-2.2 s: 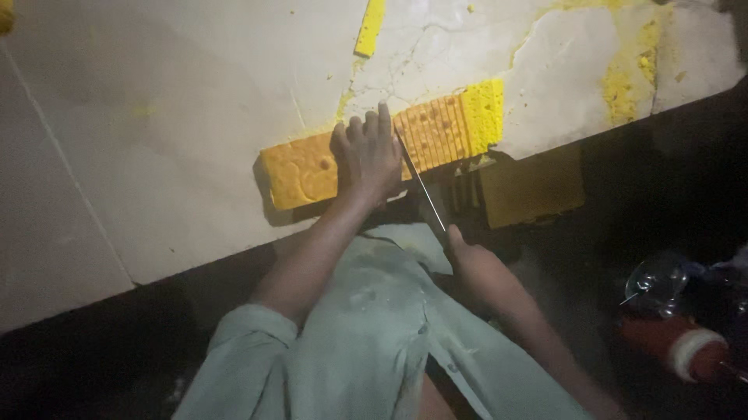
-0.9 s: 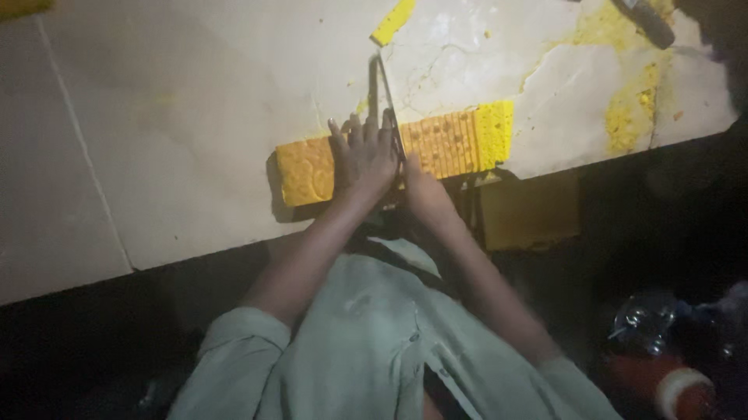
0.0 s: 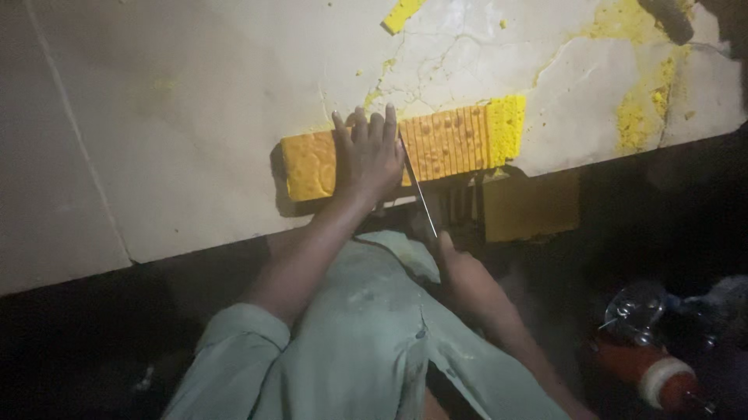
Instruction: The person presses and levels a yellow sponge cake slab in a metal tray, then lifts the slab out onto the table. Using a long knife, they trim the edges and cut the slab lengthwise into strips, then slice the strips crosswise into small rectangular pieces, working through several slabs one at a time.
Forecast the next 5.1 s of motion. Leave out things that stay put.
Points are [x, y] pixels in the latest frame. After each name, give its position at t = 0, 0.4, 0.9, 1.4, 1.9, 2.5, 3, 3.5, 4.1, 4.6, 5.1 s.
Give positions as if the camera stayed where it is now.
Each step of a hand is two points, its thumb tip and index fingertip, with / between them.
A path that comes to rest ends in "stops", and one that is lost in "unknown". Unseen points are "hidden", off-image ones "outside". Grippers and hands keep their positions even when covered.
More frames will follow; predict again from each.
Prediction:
long knife: [421, 196] [399, 103] [415, 198] [388, 122] [392, 131] [395, 191] [397, 192] [367, 102] [374, 137] [393, 201] [362, 147]
left hand: [397, 145]/[385, 106] [392, 141]/[376, 100] [392, 147]/[380, 108] [383, 146]/[371, 103] [384, 148]/[370, 104] [378, 148]/[364, 108] [374, 149]/[360, 108] [369, 148]/[353, 105] [368, 147]/[352, 106] [363, 150]/[347, 111] [357, 154]/[343, 113]
right hand: [414, 269]/[427, 225] [398, 188]/[407, 183] [417, 274]/[429, 234] [398, 192]/[401, 192] [393, 209]/[403, 186] [402, 235]/[407, 201] [402, 268]/[411, 229] [392, 167]/[382, 188] [383, 194]/[379, 207] [402, 243]/[411, 241] [381, 204]/[379, 204]

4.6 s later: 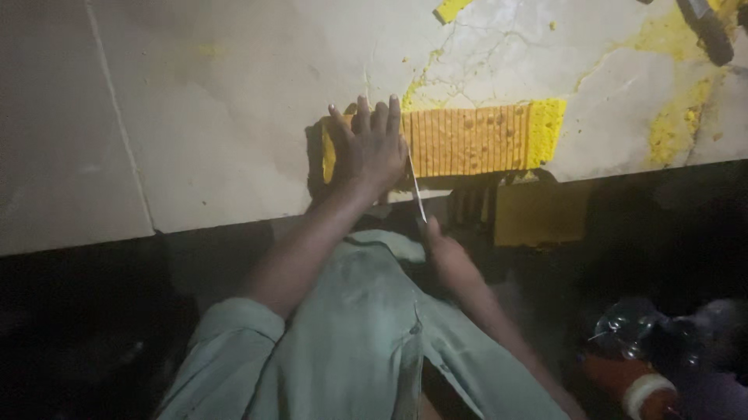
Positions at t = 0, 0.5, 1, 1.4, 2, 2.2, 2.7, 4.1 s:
long knife: [417, 192] [402, 134] [401, 103] [409, 189] [395, 157] [403, 185] [384, 136] [364, 96]
left hand: [401, 137]/[388, 96] [393, 140]/[385, 98] [393, 132]/[380, 91] [388, 141]/[378, 102] [383, 140]/[371, 97] [386, 139]/[371, 98] [376, 143]/[366, 98] [363, 140]/[354, 99]
right hand: [423, 236]/[430, 235] [416, 193]/[409, 194] [397, 187]/[407, 169] [404, 257]/[413, 226] [401, 211]/[403, 218] [407, 231]/[414, 239] [384, 228]/[400, 189] [374, 160]/[375, 164]

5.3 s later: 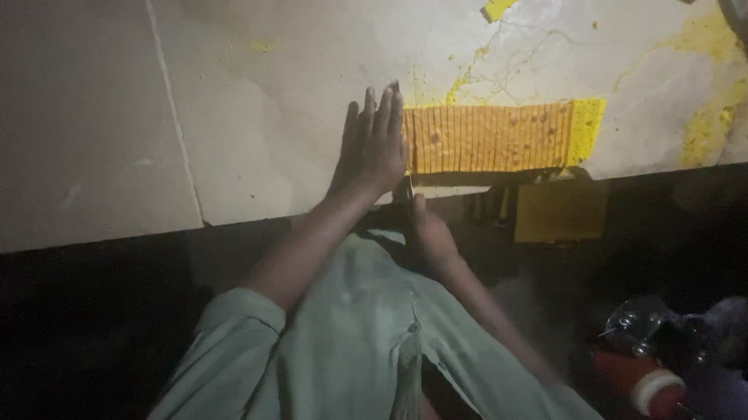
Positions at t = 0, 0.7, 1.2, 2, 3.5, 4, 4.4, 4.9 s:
long knife: [409, 177] [407, 173] [408, 174] [409, 191] [452, 100] [622, 74] [585, 65] outside
wide yellow sponge cake slab: [485, 138] [485, 138] [485, 138] [485, 138] [486, 142] [495, 136] [477, 137] [290, 75]
left hand: [404, 132]/[393, 88] [396, 136]/[388, 91] [391, 137]/[381, 93] [387, 139]/[381, 96] [346, 135]/[337, 97] [379, 159]/[364, 119] [419, 186]/[395, 139] [270, 133]/[201, 74]
right hand: [394, 231]/[413, 203] [411, 224]/[418, 205] [405, 242]/[416, 202] [409, 258]/[417, 233] [440, 201]/[441, 196] [582, 145]/[599, 137] [567, 144]/[578, 127] [417, 86]/[425, 70]

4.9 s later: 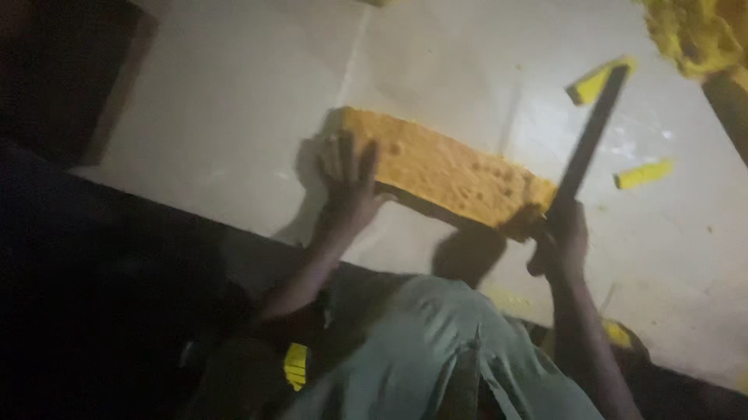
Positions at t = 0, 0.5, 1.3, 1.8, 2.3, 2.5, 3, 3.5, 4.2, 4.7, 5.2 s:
long knife: [588, 146] outside [636, 294] outside outside [677, 198] [587, 213] [616, 227] [552, 215] [608, 222] [616, 293]
wide yellow sponge cake slab: [444, 171] [298, 22] [269, 33] stops
long narrow sponge cake strip: hidden hidden hidden outside [725, 235] [594, 248] [452, 246] [452, 246] [451, 236] [514, 209] [511, 205]
small yellow cake slice: hidden hidden [407, 63] [407, 63] [407, 63] [407, 63] [409, 37] [422, 95] [386, 184] [387, 190] [456, 104]
left hand: [395, 197]/[374, 139] [251, 40]/outside [554, 304]/[580, 288] [722, 146]/outside [598, 206]/[612, 185] [484, 230]/[490, 202] [415, 78]/[418, 48] [406, 116]/[410, 78] [352, 204]/[355, 190] [437, 252]/[446, 223] [448, 121]/[459, 94]
right hand: [538, 220]/[551, 210] [408, 63]/[415, 52] [632, 357]/[644, 348] outside outside [662, 284]/[671, 260] [565, 286]/[580, 261] [578, 301]/[591, 295] [514, 263]/[517, 259] [567, 285]/[585, 279] [534, 330]/[553, 319]

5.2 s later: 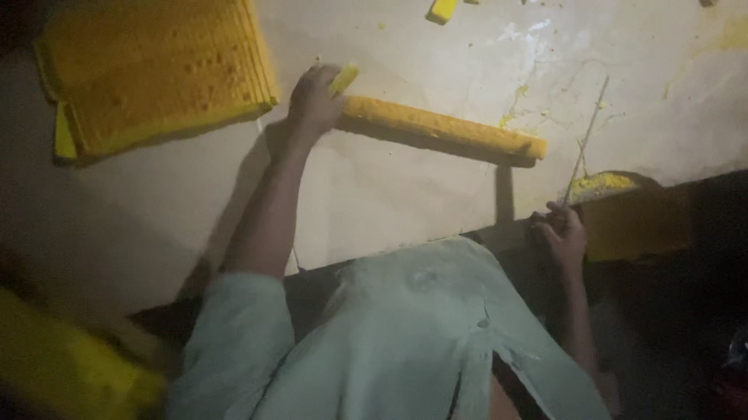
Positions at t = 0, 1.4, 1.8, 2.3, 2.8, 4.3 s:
long knife: [584, 146] hidden [586, 136] [436, 159] [419, 154] [515, 190]
long narrow sponge cake strip: [438, 128] [482, 181] [470, 192] stops
small yellow cake slice: [342, 81] hidden [397, 182] [401, 182] [413, 183] [451, 173]
left hand: [342, 96]/[337, 71] [405, 202]/[407, 181] [390, 187]/[392, 182] [404, 199]/[400, 179] [413, 196]/[404, 187] [437, 174]/[435, 176]
right hand: [540, 223]/[551, 203] [547, 169]/[545, 147] [557, 204]/[557, 202] [453, 221]/[457, 216] [429, 222]/[438, 209] [508, 265]/[520, 250]

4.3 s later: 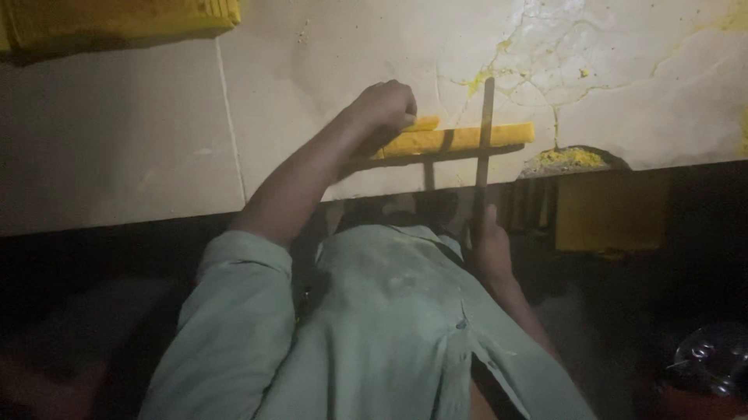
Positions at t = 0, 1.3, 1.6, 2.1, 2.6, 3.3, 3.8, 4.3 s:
long knife: [484, 152] [446, 97] [457, 182] [460, 136] [523, 156] [506, 112] [521, 189] [539, 109]
small yellow cake slice: [418, 124] [442, 126] [443, 130] [438, 131] [486, 114] [507, 124] [509, 126] [487, 120]
short sponge cake end piece: hidden hidden hidden hidden hidden hidden [526, 139] [548, 117]
left hand: [403, 121]/[401, 124] [440, 135]/[426, 126] [442, 139]/[428, 127] [428, 131]/[418, 124] [482, 106]/[474, 109] [505, 134]/[485, 125] [507, 140]/[489, 127] [480, 86]/[472, 90]
right hand: [466, 229]/[479, 214] [432, 176]/[454, 154] [454, 254]/[472, 233] [457, 210]/[462, 198] [505, 228]/[519, 214] [514, 174]/[498, 189] [532, 259]/[538, 234] [523, 179]/[540, 161]

